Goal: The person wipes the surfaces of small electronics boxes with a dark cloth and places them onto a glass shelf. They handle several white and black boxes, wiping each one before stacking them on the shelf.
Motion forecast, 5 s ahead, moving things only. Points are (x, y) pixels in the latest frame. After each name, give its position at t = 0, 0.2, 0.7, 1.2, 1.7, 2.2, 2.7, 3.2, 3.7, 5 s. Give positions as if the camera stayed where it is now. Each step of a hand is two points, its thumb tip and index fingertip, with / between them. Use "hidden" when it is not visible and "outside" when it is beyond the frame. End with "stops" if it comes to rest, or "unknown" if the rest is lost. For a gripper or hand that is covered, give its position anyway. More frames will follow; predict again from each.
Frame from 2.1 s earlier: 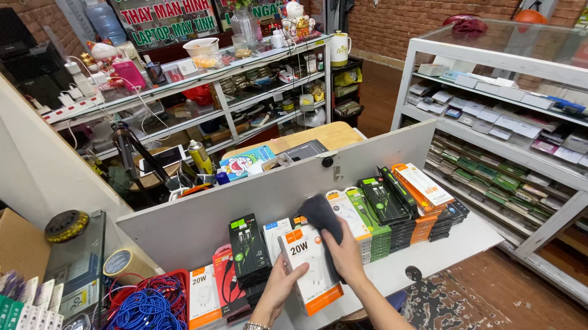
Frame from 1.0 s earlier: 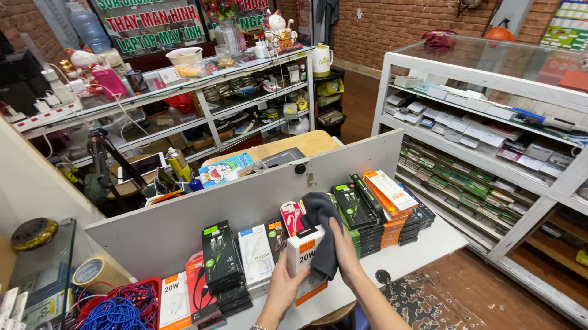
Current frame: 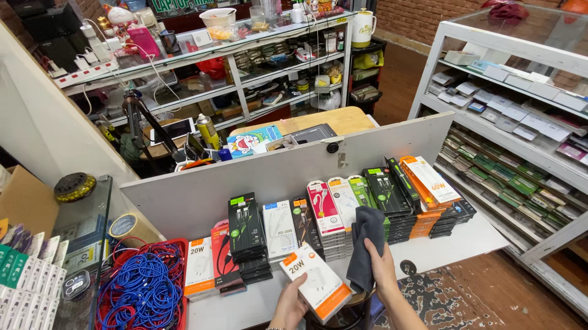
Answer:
dark grey cloth: (366, 246) (362, 246) (324, 249) (269, 244) (258, 238) (238, 247) (224, 257) (221, 250) (261, 233) (339, 224)
white and orange 20W charger box: (315, 282) (308, 287) (300, 287) stops
white and orange 20W charger box: (199, 267) (199, 267) (199, 267) (199, 267) (199, 267) (197, 253) (195, 251) (168, 239) (230, 238) (301, 260)
left hand: (305, 273)/(307, 271) (301, 285)/(299, 284) (264, 280)/(246, 299) (202, 282)/(203, 291) (204, 272)/(208, 278) (209, 272)/(189, 277) (206, 264)/(194, 268) (201, 264)/(197, 253) (241, 239)/(260, 228) (304, 266)/(296, 246)
right hand: (367, 239)/(370, 235) (364, 240)/(365, 238) (324, 245)/(324, 238) (271, 235)/(268, 234) (260, 230)/(258, 231) (238, 238)/(240, 235) (222, 250)/(225, 251) (213, 246)/(225, 235) (261, 247)/(273, 221) (336, 216)/(340, 214)

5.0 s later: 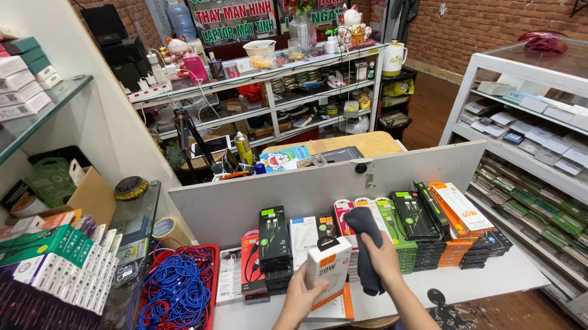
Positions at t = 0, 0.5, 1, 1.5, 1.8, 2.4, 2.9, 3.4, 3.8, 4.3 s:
dark grey cloth: (365, 243) (352, 261) (333, 260) (290, 269) (321, 267) (330, 272) (364, 263) (342, 269) (269, 275) (247, 266)
white and orange 20W charger box: (328, 271) (315, 259) (309, 272) (268, 257) (282, 275) (301, 276) (318, 302) stops
left hand: (329, 282)/(321, 262) (314, 260)/(309, 250) (301, 259)/(302, 247) (254, 255)/(277, 240) (249, 259)/(276, 242) (274, 254)/(275, 252) (299, 309)/(299, 310) (285, 296)/(268, 308) (234, 292)/(227, 296) (230, 288)/(226, 292)
right hand: (362, 234)/(366, 233) (352, 251)/(349, 252) (330, 256)/(330, 247) (292, 288)/(298, 257) (315, 265)/(315, 257) (319, 265)/(318, 261) (356, 255)/(359, 254) (337, 264)/(338, 260) (264, 271)/(264, 265) (242, 263)/(245, 258)

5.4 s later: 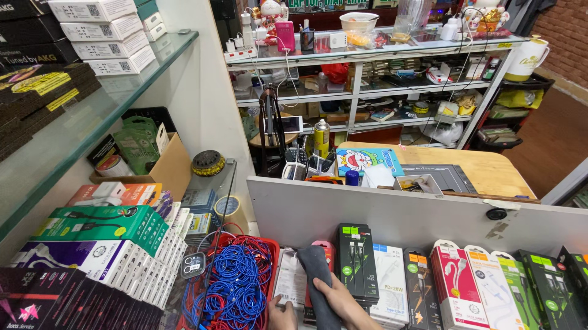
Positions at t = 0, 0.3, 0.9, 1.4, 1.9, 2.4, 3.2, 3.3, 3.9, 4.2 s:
dark grey cloth: (318, 282) (321, 281) (323, 283) (353, 302) (425, 301) (457, 327) (476, 313) (480, 316) (502, 328) (454, 318)
white and orange 20W charger box: (290, 278) (297, 267) (291, 273) (334, 267) outside outside outside outside outside outside
left hand: (287, 300)/(274, 293) (294, 285)/(281, 274) (286, 278)/(277, 278) (332, 308)/(327, 284) (377, 301)/(376, 286) (412, 306)/(410, 294) outside outside outside/(418, 314) (417, 318)/(406, 299)
right hand: (316, 279)/(316, 278) (318, 277)/(317, 278) (322, 277)/(318, 273) (343, 273)/(334, 268) (424, 302)/(424, 278) outside/(473, 317) (483, 318)/(478, 304) (489, 320)/(480, 309) (510, 319)/(511, 310) outside/(471, 312)

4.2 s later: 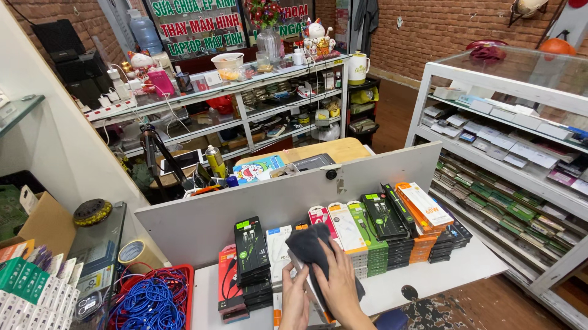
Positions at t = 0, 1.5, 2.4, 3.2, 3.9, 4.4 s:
dark grey cloth: (315, 249) (331, 256) (360, 264) (351, 272) (378, 284) (397, 296)
white and orange 20W charger box: (311, 284) (312, 268) (341, 274) (332, 266) (307, 309) (301, 315)
left hand: (304, 266)/(298, 258) (318, 262)/(313, 256) (357, 257)/(354, 251) (346, 257)/(343, 250) (275, 298)/(281, 295) (278, 315)/outside
right hand: (315, 264)/(324, 241) (328, 272)/(339, 247) (364, 256)/(368, 245) (351, 265)/(348, 256) (373, 295)/(367, 270) (346, 296)/(347, 286)

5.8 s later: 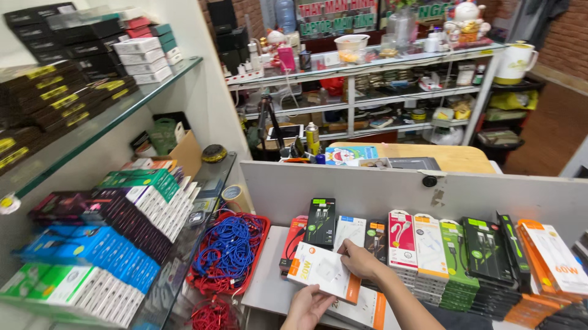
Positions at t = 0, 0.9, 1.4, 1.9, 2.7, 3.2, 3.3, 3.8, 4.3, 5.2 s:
white and orange 20W charger box: (324, 272) outside outside hidden hidden hidden hidden hidden hidden hidden
left hand: (315, 285)/(321, 282) outside outside unknown
right hand: (342, 260)/(342, 256) (294, 307)/(290, 303) outside outside unknown

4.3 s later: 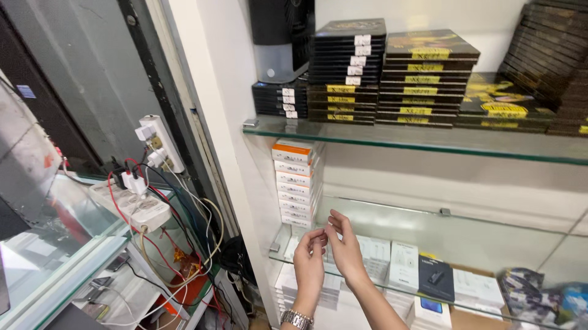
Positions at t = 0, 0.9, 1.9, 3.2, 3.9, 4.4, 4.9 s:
white and orange 20W charger box: hidden hidden hidden outside outside outside (333, 257)
white and orange 20W charger box: outside outside outside outside outside outside (295, 260)
left hand: (318, 236)/(324, 231) outside outside outside outside outside/(354, 309) (285, 260)/(284, 244)
right hand: (329, 228)/(333, 213) outside outside outside outside outside/(389, 316) (312, 261)/(319, 239)

